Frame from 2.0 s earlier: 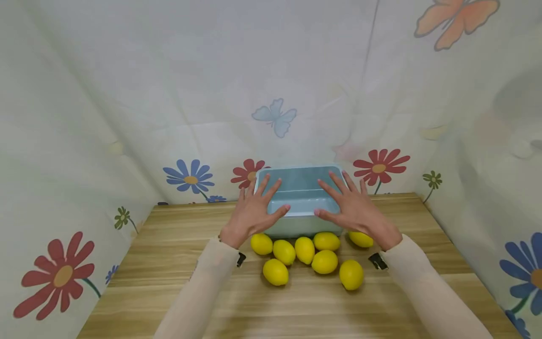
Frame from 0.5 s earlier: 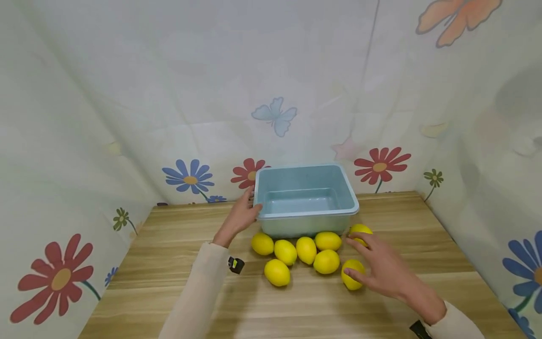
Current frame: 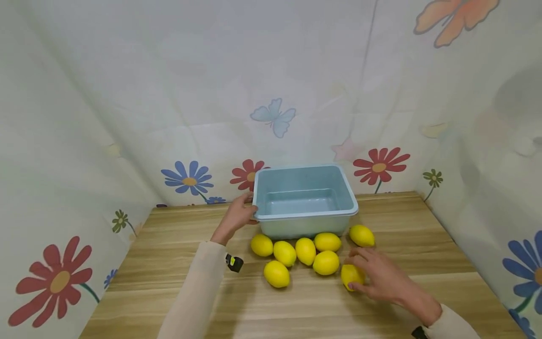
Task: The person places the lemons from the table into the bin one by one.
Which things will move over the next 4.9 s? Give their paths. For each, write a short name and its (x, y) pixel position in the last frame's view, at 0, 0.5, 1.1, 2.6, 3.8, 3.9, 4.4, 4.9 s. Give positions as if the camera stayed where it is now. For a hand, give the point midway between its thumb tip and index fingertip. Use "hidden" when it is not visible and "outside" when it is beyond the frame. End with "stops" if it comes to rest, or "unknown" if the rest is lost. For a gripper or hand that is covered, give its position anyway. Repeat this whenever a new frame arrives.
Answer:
yellow lemon: (352, 276) (353, 277) (355, 276) (338, 225) (318, 186) (316, 183) (307, 175) (309, 173)
right hand: (339, 271) (338, 277) (337, 277) (320, 227) (303, 188) (302, 186) (294, 179) (297, 177)

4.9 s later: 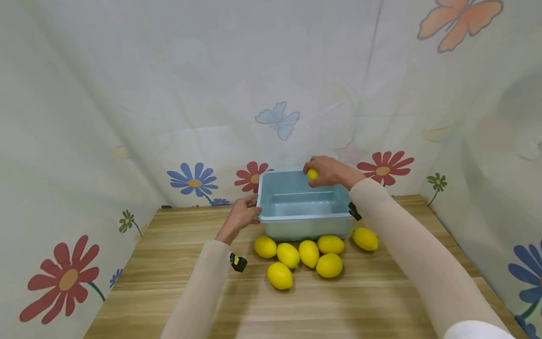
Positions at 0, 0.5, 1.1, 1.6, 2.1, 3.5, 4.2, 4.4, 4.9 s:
yellow lemon: (313, 174) (313, 175) (318, 212) stops
right hand: (301, 179) (300, 181) (302, 183) (299, 178) (308, 174) (349, 205) (361, 223) (360, 229) (350, 237)

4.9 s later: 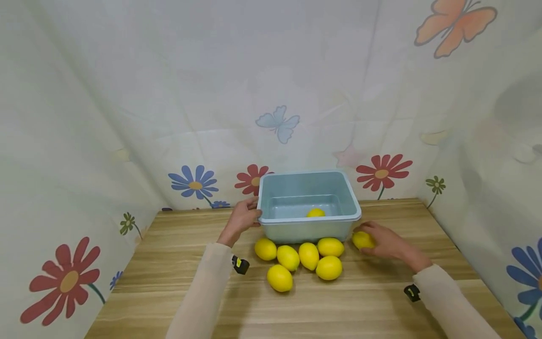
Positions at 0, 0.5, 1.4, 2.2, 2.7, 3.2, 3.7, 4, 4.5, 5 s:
yellow lemon: (364, 241) (361, 243) (363, 248) (364, 247) (352, 228) (337, 199) (327, 180) (324, 176) (315, 170) (316, 175)
right hand: (350, 239) (345, 244) (348, 249) (347, 250) (335, 231) (322, 205) (314, 184) (311, 180) (304, 175) (305, 181)

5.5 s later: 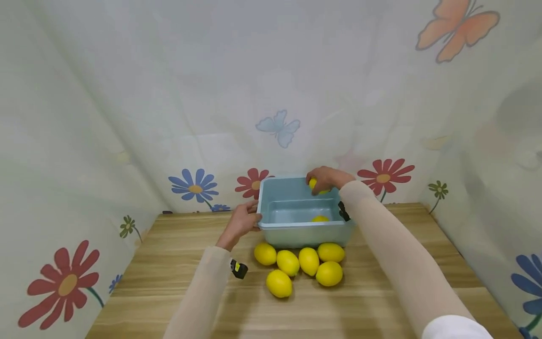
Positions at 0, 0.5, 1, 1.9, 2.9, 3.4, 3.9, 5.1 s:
yellow lemon: (316, 185) (326, 215) stops
right hand: (304, 188) (304, 187) (300, 185) (303, 218) (313, 269) (313, 274) (313, 278) (315, 284)

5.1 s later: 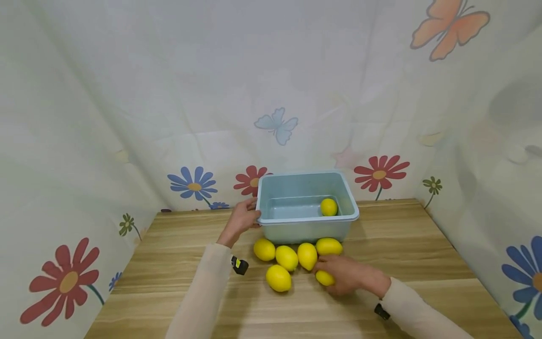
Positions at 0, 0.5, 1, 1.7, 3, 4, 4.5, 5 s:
yellow lemon: (325, 277) (326, 263) (330, 244) (325, 205) (312, 176) (310, 178) (309, 185) (309, 210)
right hand: (314, 279) (315, 265) (317, 247) (311, 210) (301, 181) (300, 182) (299, 188) (299, 191)

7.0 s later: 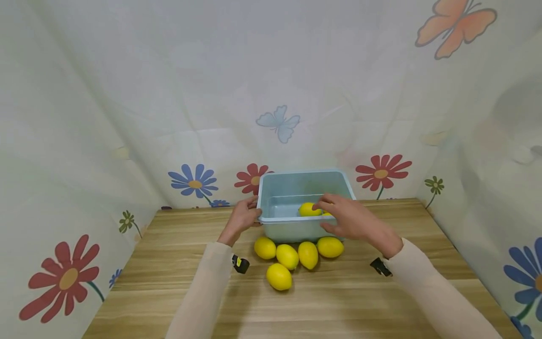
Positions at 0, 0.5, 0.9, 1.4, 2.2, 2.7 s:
yellow lemon: (330, 247) (330, 247) (330, 247) (328, 248) (329, 256) (330, 262)
right hand: (311, 218) (314, 236) (316, 247) (317, 255) (317, 256) (317, 262)

